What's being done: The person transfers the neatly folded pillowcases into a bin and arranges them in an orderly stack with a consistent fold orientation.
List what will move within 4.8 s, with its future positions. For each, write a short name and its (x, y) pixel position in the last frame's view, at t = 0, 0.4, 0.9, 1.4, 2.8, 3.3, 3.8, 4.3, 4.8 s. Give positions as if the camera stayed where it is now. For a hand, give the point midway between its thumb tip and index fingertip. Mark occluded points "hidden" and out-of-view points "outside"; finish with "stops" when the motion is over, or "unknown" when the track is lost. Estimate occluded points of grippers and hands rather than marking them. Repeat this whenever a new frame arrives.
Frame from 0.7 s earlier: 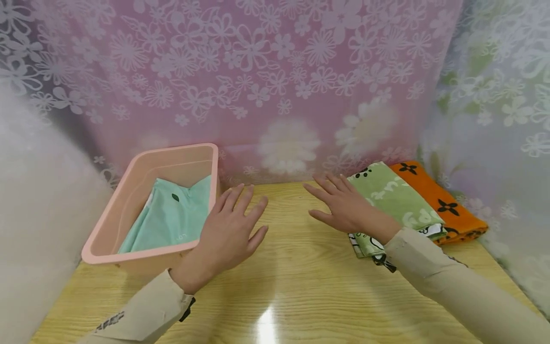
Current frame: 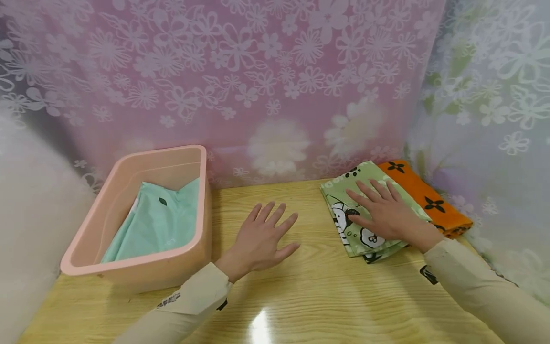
green cartoon-print pillowcase: (368, 210) (368, 210) (368, 210) (372, 204) (377, 200) (380, 199) (379, 198) (382, 189) (379, 174)
left hand: (303, 229) (317, 227) (330, 219) (333, 213) (340, 208) (357, 214) (348, 207) (344, 203) (319, 181)
right hand: (353, 203) (374, 196) (389, 184) (397, 188) (399, 197) (399, 197) (399, 191) (397, 180) (384, 163)

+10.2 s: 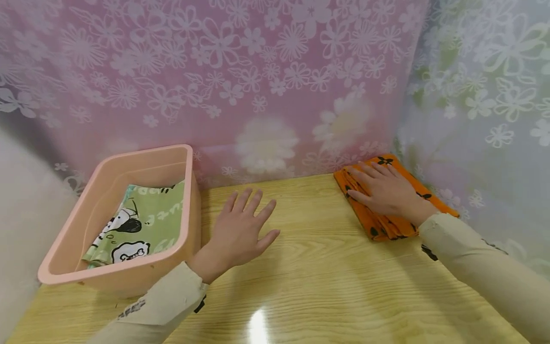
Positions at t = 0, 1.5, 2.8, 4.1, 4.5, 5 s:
orange pillowcase with black motifs: (395, 199) (391, 197) (381, 204) (306, 243) stops
left hand: (282, 216) (323, 219) (304, 224) (256, 230) (259, 232) (282, 235)
right hand: (354, 182) (414, 179) (402, 193) (335, 229) (340, 222) (335, 226)

